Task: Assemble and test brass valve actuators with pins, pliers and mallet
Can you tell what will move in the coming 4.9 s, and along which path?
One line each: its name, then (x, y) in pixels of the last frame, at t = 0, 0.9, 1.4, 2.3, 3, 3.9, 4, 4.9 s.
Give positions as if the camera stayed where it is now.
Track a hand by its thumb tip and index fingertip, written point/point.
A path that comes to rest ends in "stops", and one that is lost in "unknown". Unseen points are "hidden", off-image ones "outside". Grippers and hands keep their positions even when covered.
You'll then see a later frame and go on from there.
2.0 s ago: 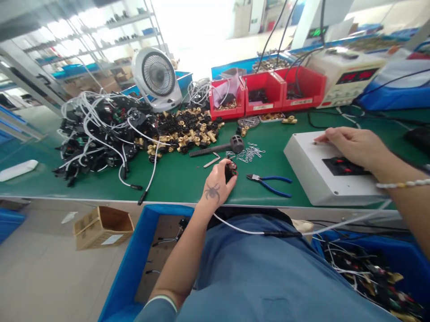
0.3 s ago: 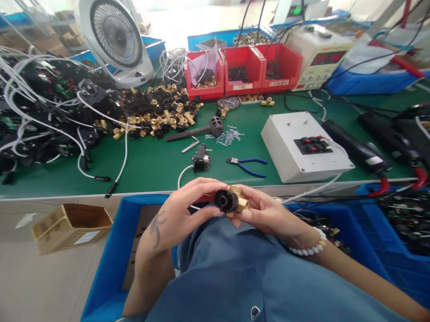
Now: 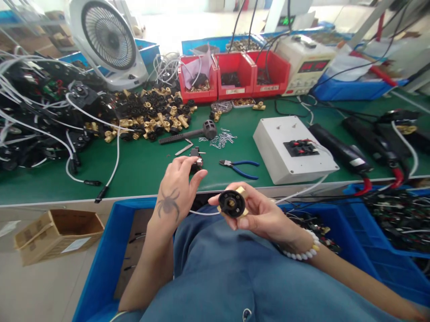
black actuator housing with white cable: (196, 162) (203, 168) (213, 176) (222, 180) (226, 184) (217, 181) (220, 174) (199, 173)
brass valve with black collar: (232, 203) (240, 187) (246, 188) (247, 182) (251, 181) (244, 182) (246, 182) (235, 189)
left hand: (207, 170)/(200, 160) (191, 172)/(192, 158) (189, 183)/(199, 163) (205, 187)/(205, 166) (207, 195)/(207, 168) (217, 193)/(207, 164) (235, 199)/(210, 157) (185, 170)/(197, 160)
right hand: (237, 225)/(227, 194) (248, 197)/(233, 188) (255, 201)/(237, 189) (250, 189)/(235, 181) (250, 191)/(234, 179) (243, 193)/(235, 181) (243, 191)/(235, 177) (234, 202)/(228, 183)

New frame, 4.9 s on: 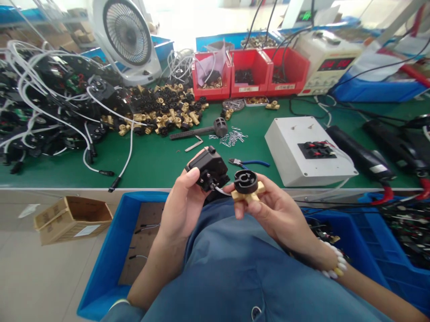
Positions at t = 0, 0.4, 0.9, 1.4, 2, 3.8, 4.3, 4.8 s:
black actuator housing with white cable: (209, 169) (208, 170) (207, 174) (208, 174) (208, 174) (214, 176) (224, 180) (222, 177)
brass valve with black collar: (247, 187) (246, 203) (247, 204) (247, 205) (245, 204) (232, 208) (238, 204) (236, 199)
left hand: (198, 165)/(209, 155) (191, 158)/(206, 157) (190, 160)/(207, 161) (192, 160)/(207, 160) (194, 159)/(210, 160) (213, 182)/(205, 148) (227, 191)/(223, 153) (222, 181)/(220, 147)
right hand: (245, 200)/(239, 180) (239, 217)/(236, 190) (241, 219)/(238, 190) (242, 223)/(239, 192) (242, 221)/(235, 190) (242, 205)/(222, 192) (241, 203)/(227, 187) (235, 198)/(227, 182)

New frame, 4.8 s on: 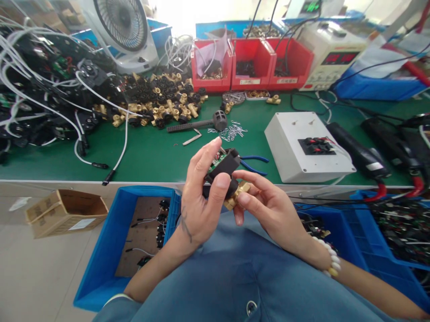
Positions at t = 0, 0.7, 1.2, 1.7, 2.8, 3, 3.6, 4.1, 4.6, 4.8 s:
black actuator housing with white cable: (222, 171) (223, 169) (232, 152) (249, 163) (216, 160) (213, 159) (211, 162) (212, 161) stops
brass valve with black collar: (236, 194) (232, 196) (242, 183) (266, 197) (229, 177) (225, 174) (222, 172) (223, 173) (226, 179) (230, 183)
small metal retaining pin: hidden hidden hidden hidden hidden hidden hidden hidden (222, 151) (226, 162)
left hand: (222, 175)/(221, 139) (224, 175)/(224, 143) (247, 195)/(222, 141) (269, 206)/(243, 157) (227, 182)/(209, 153) (224, 179)/(208, 154) (224, 177)/(208, 156) (225, 178)/(209, 156) (228, 184)/(206, 152) (231, 188)/(208, 151)
right hand: (236, 193)/(227, 176) (233, 188)/(226, 178) (249, 173)/(238, 169) (292, 147)/(247, 137) (284, 122)/(286, 121) (267, 116)/(267, 114) (215, 126)/(213, 124) (220, 136)/(216, 138) (219, 147)/(224, 153) (235, 156)/(230, 162)

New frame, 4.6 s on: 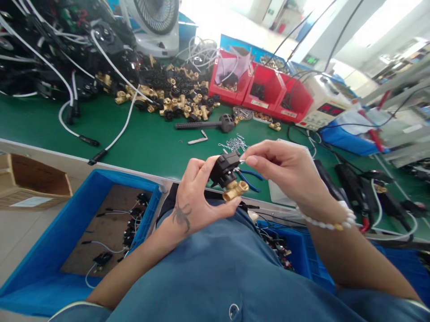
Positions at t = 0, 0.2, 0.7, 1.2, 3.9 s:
black actuator housing with white cable: (225, 167) (231, 169) (235, 174) (230, 176) (225, 173)
brass valve with black collar: (234, 189) (240, 194) (245, 200) (243, 202) (230, 187)
small metal retaining pin: (241, 162) (248, 175) (248, 181) (238, 183) (228, 175)
left hand: (234, 194)/(222, 159) (238, 198)/(227, 159) (246, 204)/(233, 161) (243, 205)/(231, 163) (229, 192)/(224, 163)
right hand: (241, 158)/(240, 164) (260, 172)/(252, 176) (260, 176)/(257, 178) (256, 177)/(245, 183) (259, 182)/(249, 176)

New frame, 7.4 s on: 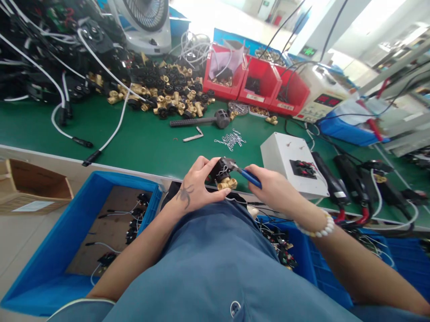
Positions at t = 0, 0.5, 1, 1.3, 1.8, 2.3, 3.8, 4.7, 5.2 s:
black actuator housing with white cable: (221, 169) (224, 169) (224, 168) (224, 168) (224, 169) (223, 171) (214, 161) (211, 157) (217, 157)
brass valve with black collar: (227, 183) (228, 184) (229, 183) (229, 183) (228, 183) (229, 185) (220, 173) (215, 171) (220, 172)
blue-handled pliers: (245, 173) (277, 155) (310, 142) (294, 150) (268, 163) (249, 173) (241, 169) (240, 174) (240, 174)
dark gray mallet: (207, 121) (207, 121) (207, 121) (207, 121) (207, 121) (207, 121) (207, 121) (219, 105) (273, 141)
small metal retaining pin: (224, 171) (226, 170) (227, 168) (226, 168) (225, 170) (225, 174) (216, 162) hidden hidden
left hand: (227, 190)/(222, 161) (228, 188)/(223, 160) (229, 189)/(223, 161) (228, 189)/(223, 160) (228, 189)/(223, 161) (229, 190)/(225, 163) (219, 179)/(211, 151) (215, 176)/(206, 162) (221, 177)/(214, 163)
right hand: (255, 171)/(249, 165) (268, 162)/(267, 158) (282, 155)/(280, 150) (273, 163)/(270, 159) unknown

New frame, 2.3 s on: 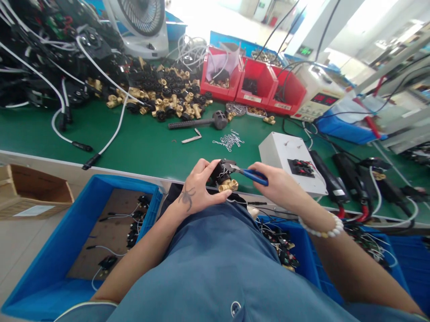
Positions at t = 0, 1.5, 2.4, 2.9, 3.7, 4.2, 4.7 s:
black actuator housing with white cable: (222, 171) (212, 162) (210, 157) (216, 158) (216, 159) (216, 158) (213, 158)
brass valve with black collar: (228, 185) (219, 173) (214, 171) (219, 172) stops
dark gray mallet: (205, 122) (205, 122) (216, 106) (269, 140) (268, 145) (296, 128) (236, 157)
small metal retaining pin: (224, 174) (215, 162) hidden hidden hidden hidden hidden
left hand: (228, 190)/(224, 163) (218, 179)/(210, 152) (214, 176)/(205, 163) (220, 177)/(213, 163) stops
right hand: (255, 178)/(252, 175) (238, 179)/(246, 170) (213, 103)/(214, 100) (265, 159)/(261, 157) (268, 156)/(269, 176) (287, 140)/(274, 165) (252, 161)/(263, 180)

